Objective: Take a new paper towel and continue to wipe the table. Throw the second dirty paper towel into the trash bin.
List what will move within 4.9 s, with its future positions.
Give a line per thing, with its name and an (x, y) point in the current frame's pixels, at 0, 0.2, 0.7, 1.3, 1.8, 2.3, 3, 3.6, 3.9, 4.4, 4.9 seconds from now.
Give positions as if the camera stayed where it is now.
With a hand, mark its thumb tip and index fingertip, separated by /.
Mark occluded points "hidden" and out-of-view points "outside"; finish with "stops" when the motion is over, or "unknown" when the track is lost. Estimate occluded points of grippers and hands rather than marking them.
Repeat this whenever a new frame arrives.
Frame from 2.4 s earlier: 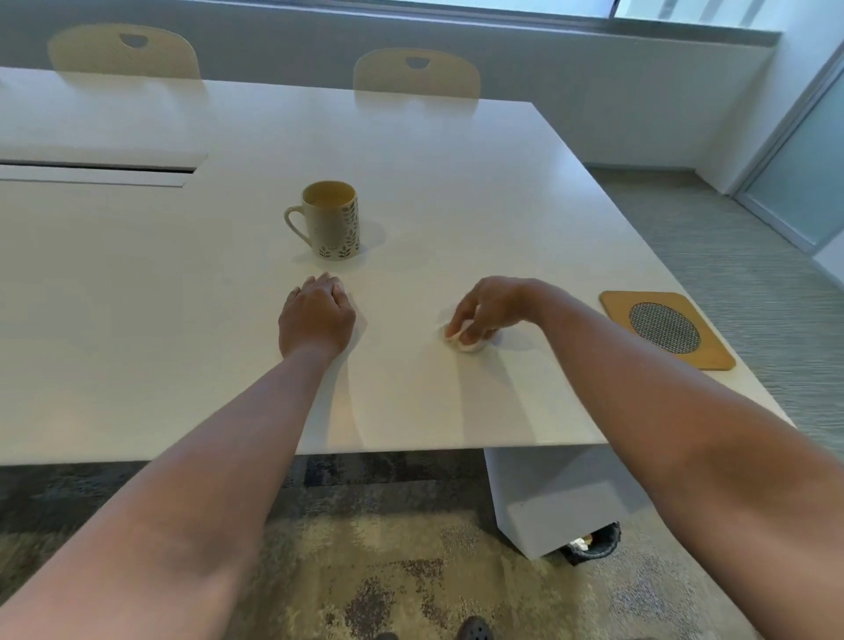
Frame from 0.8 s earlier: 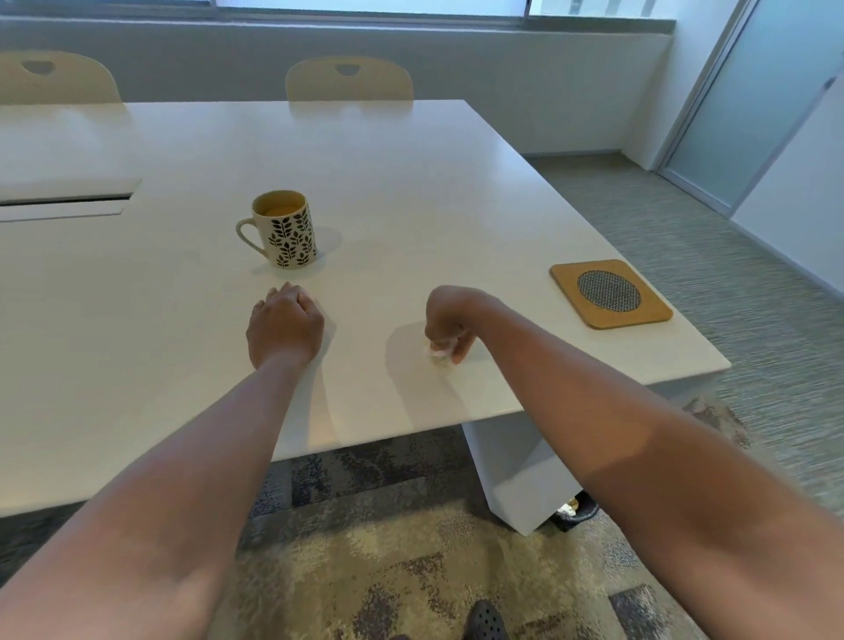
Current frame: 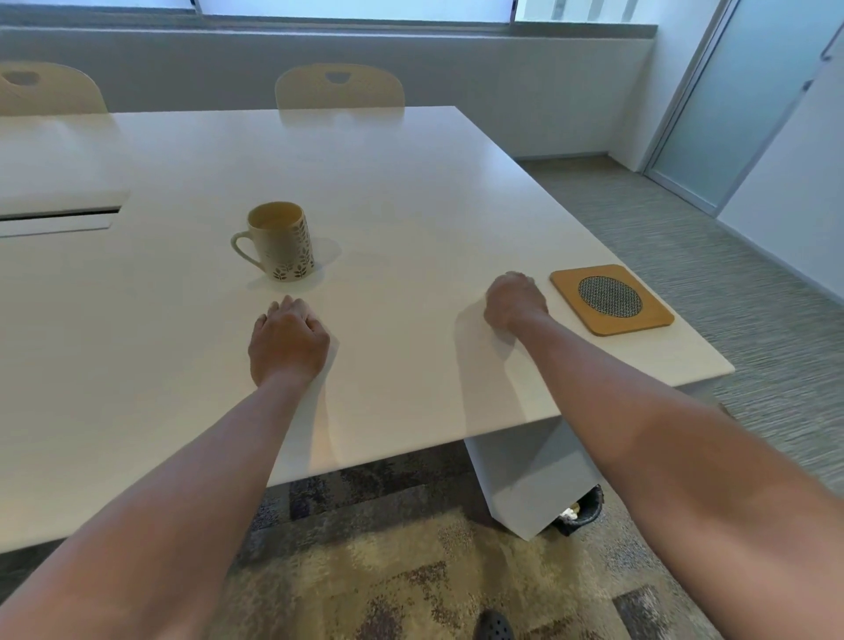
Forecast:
stained paper towel: (425, 327) (420, 319) (433, 328) (621, 275) (762, 272) (801, 312) (712, 408) (639, 462) (625, 467) hidden hidden
left hand: (302, 323)/(309, 330) (306, 323)/(314, 330) (384, 313)/(381, 291) (614, 295)/(613, 279) (758, 291)/(747, 276) (789, 324)/(806, 310) (707, 416)/(704, 404) (629, 466)/(626, 459) (613, 471)/(587, 456) (645, 461)/(629, 443) (741, 434)/(721, 412)
right hand: (501, 299)/(503, 290) (433, 318)/(418, 313) (444, 327)/(428, 319) (634, 291)/(626, 267) (771, 283)/(780, 268) (811, 331)/(806, 313) (722, 417)/(727, 410) (644, 473)/(649, 466) (648, 491)/(643, 476) (684, 464)/(681, 457) (759, 432)/(761, 421)

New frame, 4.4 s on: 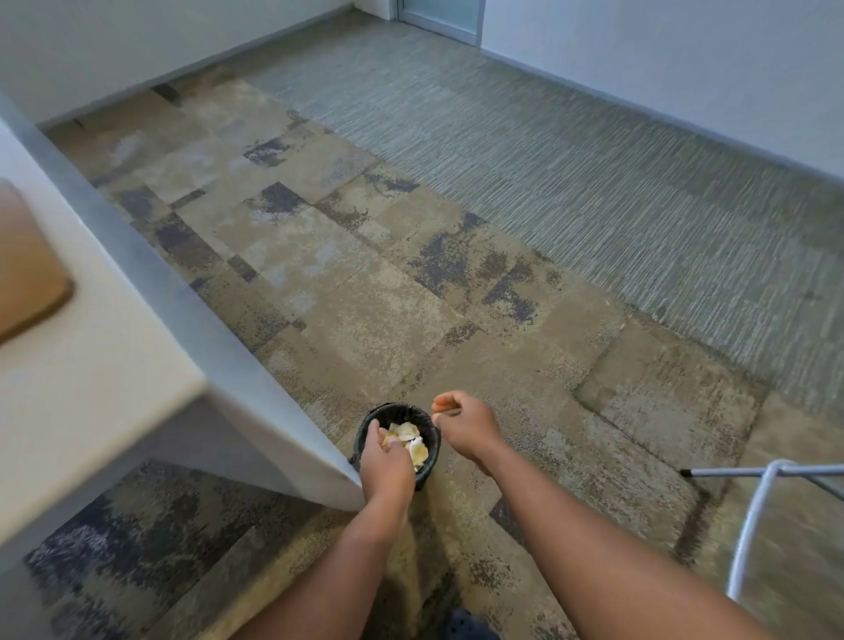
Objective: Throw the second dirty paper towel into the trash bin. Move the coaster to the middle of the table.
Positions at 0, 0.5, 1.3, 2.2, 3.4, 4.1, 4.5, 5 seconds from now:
square wooden coaster with mesh center: (20, 264) (20, 264) (20, 264) (20, 264) outside outside outside outside
left hand: (387, 443)/(370, 418) (441, 381)/(420, 347) (371, 179)/(332, 101) outside outside outside outside outside
right hand: (437, 416)/(434, 405) (465, 364)/(475, 333) (455, 172)/(449, 93) outside outside outside outside outside

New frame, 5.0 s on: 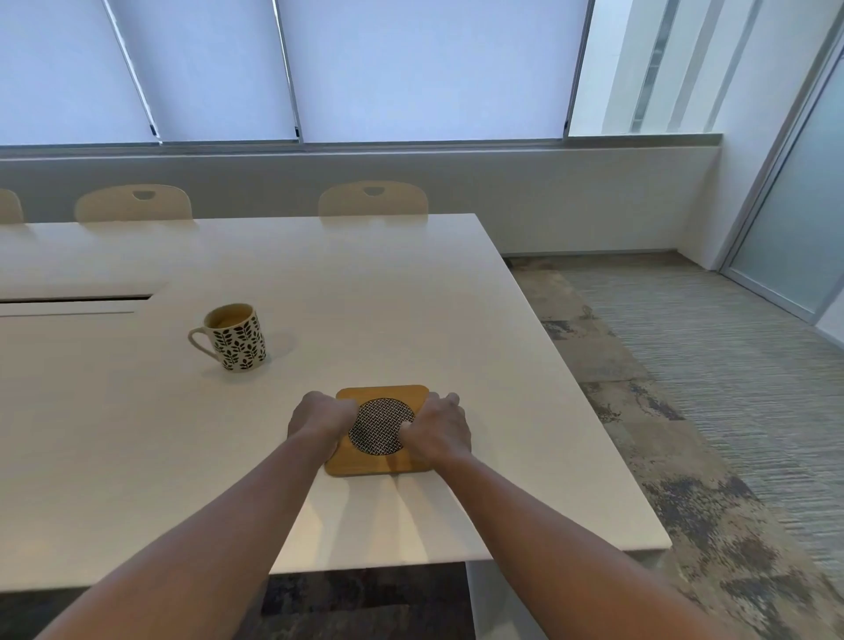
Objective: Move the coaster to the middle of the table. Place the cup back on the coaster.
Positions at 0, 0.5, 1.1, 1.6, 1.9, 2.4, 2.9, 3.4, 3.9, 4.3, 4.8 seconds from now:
leaf-patterned mug: (235, 337) (235, 337) (235, 337) (235, 337) (235, 337) (238, 337) (238, 337) (261, 334) (309, 334) (347, 348) (370, 377)
left hand: (347, 411)/(336, 416) (343, 415)/(336, 423) (257, 356)/(262, 357) (196, 346)/(195, 356) (179, 338)/(174, 344) (183, 323)/(211, 339) (186, 324)/(206, 339) (209, 316)/(230, 333) (254, 315)/(277, 328) (294, 328)/(315, 341) (316, 359)/(338, 370)
right hand: (411, 420)/(428, 405) (409, 426)/(427, 404) (318, 369)/(344, 350) (246, 367)/(284, 335) (229, 357)/(276, 322) (216, 354)/(244, 321) (214, 357)/(243, 323) (243, 354)/(268, 318) (288, 356)/(320, 315) (326, 375)/(359, 331) (346, 407)/(382, 357)

